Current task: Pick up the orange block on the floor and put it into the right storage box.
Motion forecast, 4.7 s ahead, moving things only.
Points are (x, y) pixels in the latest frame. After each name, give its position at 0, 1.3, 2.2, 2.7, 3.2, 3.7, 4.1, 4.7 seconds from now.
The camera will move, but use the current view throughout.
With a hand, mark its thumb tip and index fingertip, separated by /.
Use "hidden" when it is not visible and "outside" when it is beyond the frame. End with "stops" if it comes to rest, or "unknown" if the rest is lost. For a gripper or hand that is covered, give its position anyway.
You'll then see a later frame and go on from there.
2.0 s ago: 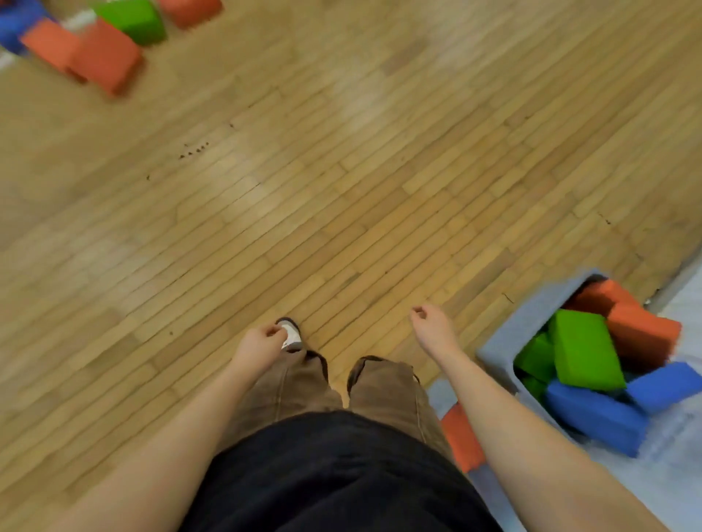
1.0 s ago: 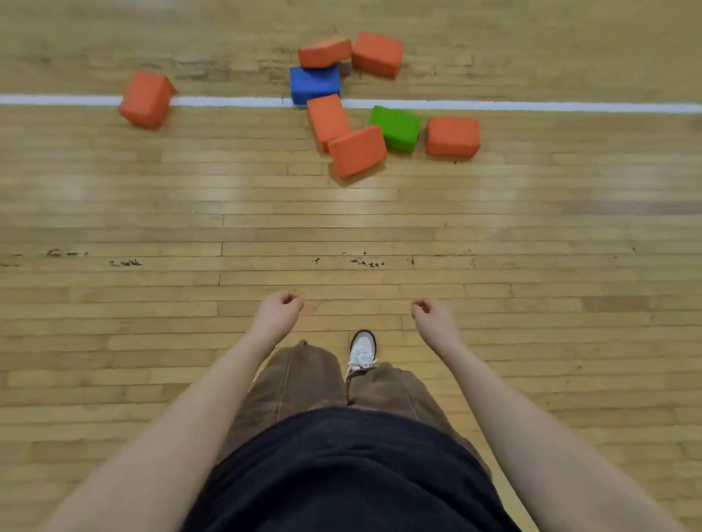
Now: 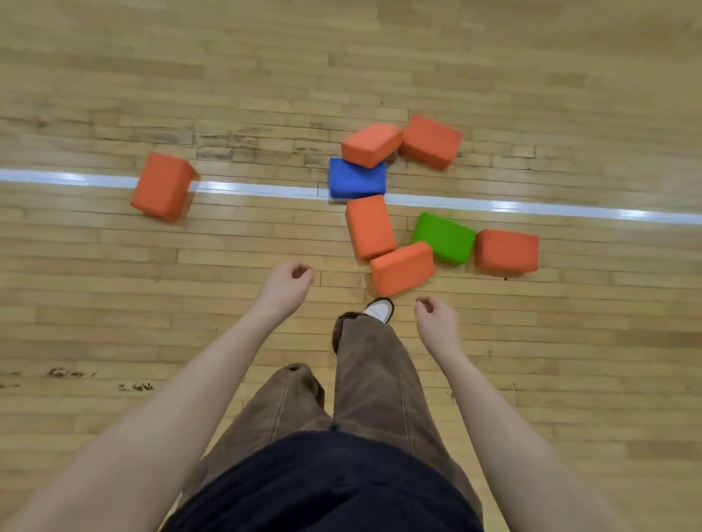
orange foam block: (370, 226) (371, 222) (358, 214) (375, 209) (383, 224) (384, 219) (397, 183) (376, 168)
orange foam block: (401, 269) (401, 269) (401, 269) (401, 269) (410, 267) (413, 255) (431, 225) (434, 239)
left hand: (311, 269)/(312, 267) (371, 218)/(379, 206) (353, 215)/(363, 201) (370, 217)/(374, 205) (379, 238)/(389, 222) (385, 228)/(393, 213) (401, 196)/(408, 174) (381, 189)/(393, 154)
right hand: (420, 304)/(414, 301) (374, 231)/(396, 227) (354, 225)/(369, 211) (384, 230)/(399, 225) (393, 258)/(410, 259) (392, 247)/(416, 243) (409, 220)/(437, 207) (406, 226)/(453, 213)

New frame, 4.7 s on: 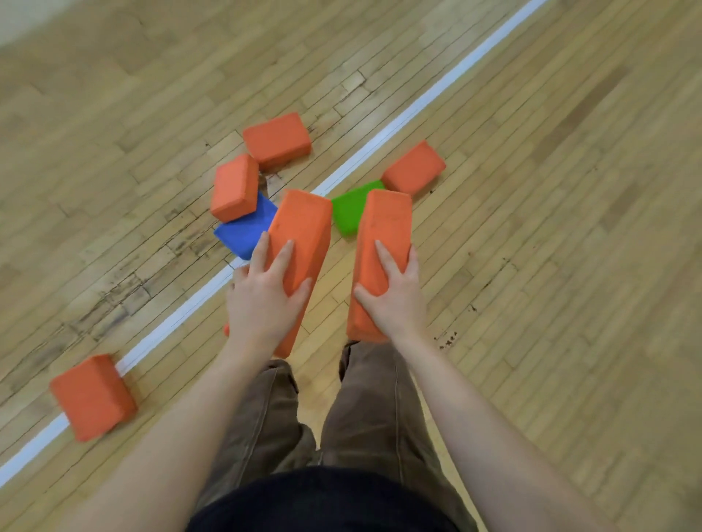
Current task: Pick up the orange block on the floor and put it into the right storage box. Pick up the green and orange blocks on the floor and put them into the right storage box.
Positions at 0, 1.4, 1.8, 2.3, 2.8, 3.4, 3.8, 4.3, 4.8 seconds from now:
orange foam block: (285, 263) outside (673, 500) outside outside outside outside stops
orange foam block: (381, 261) outside outside outside outside outside outside stops
left hand: (308, 277)/(287, 237) outside outside outside outside outside outside outside outside
right hand: (355, 283)/(381, 236) outside outside outside outside outside outside outside outside

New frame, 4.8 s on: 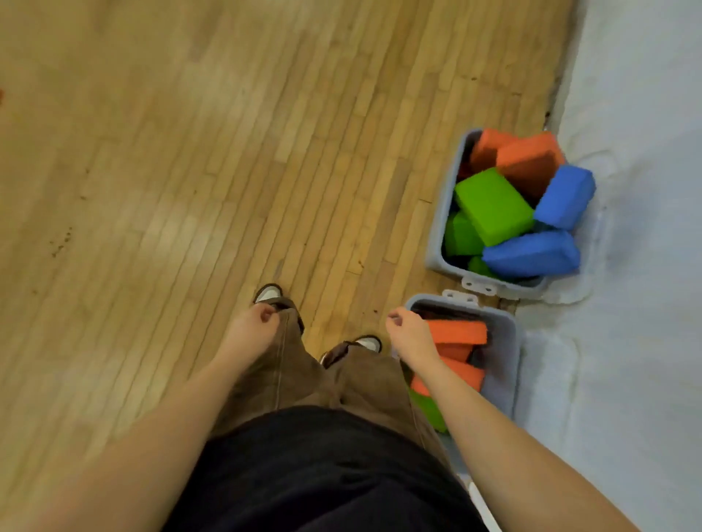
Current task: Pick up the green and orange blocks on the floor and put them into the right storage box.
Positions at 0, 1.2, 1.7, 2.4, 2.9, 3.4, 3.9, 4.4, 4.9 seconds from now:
left hand: (276, 313)/(274, 306) outside outside outside outside outside outside outside outside
right hand: (387, 316)/(384, 315) outside/(8, 138) outside outside outside outside outside outside outside

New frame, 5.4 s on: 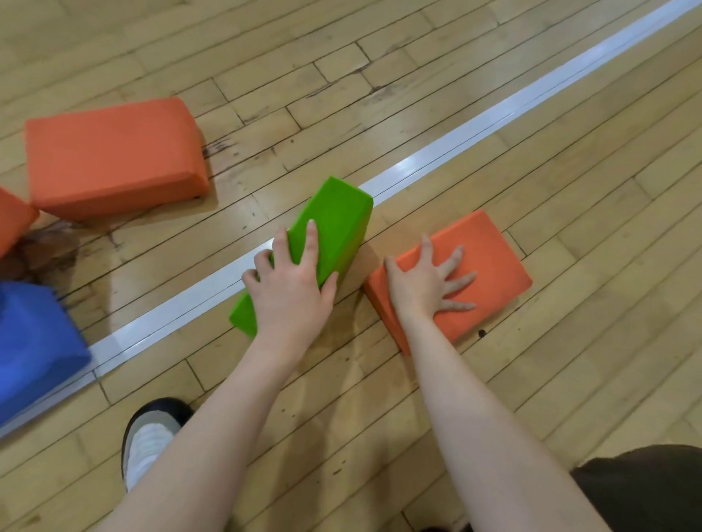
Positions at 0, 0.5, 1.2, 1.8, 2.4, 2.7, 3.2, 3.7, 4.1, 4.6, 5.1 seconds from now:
green foam block: (310, 250) (372, 269) (336, 264) hidden hidden hidden hidden hidden hidden hidden hidden
orange foam block: (452, 280) (480, 313) (476, 297) hidden hidden hidden hidden hidden hidden hidden hidden
left hand: (332, 271)/(306, 221) (409, 294)/(386, 239) (382, 276)/(354, 200) unknown
right hand: (386, 257)/(418, 236) (452, 308)/(506, 303) (449, 314)/(523, 257) unknown

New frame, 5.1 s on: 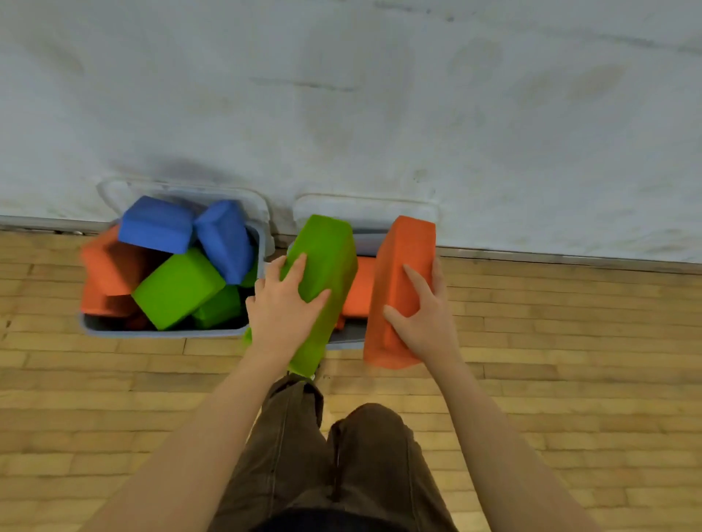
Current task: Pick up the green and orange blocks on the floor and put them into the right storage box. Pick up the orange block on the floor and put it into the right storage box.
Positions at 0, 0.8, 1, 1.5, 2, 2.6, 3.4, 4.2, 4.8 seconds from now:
green foam block: (309, 291) (369, 290) (369, 290) (369, 290) (369, 290) hidden hidden hidden hidden
left hand: (327, 289)/(301, 252) (370, 253)/(358, 249) (375, 253)/(363, 244) (344, 312)/(340, 311) (418, 382)/(411, 378) outside outside unknown
right hand: (386, 305)/(407, 261) (426, 253)/(427, 240) (436, 249)/(434, 240) (441, 332)/(438, 331) outside/(459, 530) outside outside unknown

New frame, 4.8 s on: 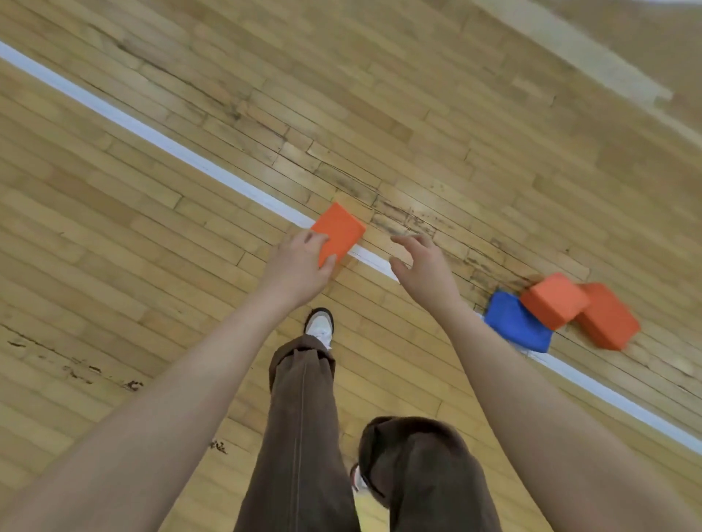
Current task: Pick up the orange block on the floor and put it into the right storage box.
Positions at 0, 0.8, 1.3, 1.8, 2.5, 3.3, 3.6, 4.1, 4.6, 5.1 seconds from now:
orange foam block: (335, 233) (326, 237) (355, 253) (362, 256) (496, 275) (520, 270) (522, 261) (609, 250) outside outside
orange foam block: (554, 301) (554, 301) (554, 301) (554, 301) (554, 301) (556, 294) (558, 284) (650, 295) outside outside
left hand: (333, 251)/(327, 231) (343, 264)/(330, 239) (353, 262)/(354, 254) (364, 273)/(364, 250) (505, 298)/(504, 280) (531, 287)/(532, 269) (538, 275)/(537, 256) (641, 271)/(642, 244) outside outside
right hand: (394, 257)/(395, 236) (350, 252)/(349, 230) (371, 255)/(373, 243) (375, 256)/(378, 247) (526, 287)/(530, 276) (556, 299)/(575, 305) (556, 289)/(578, 286) (652, 305)/(685, 296) outside outside

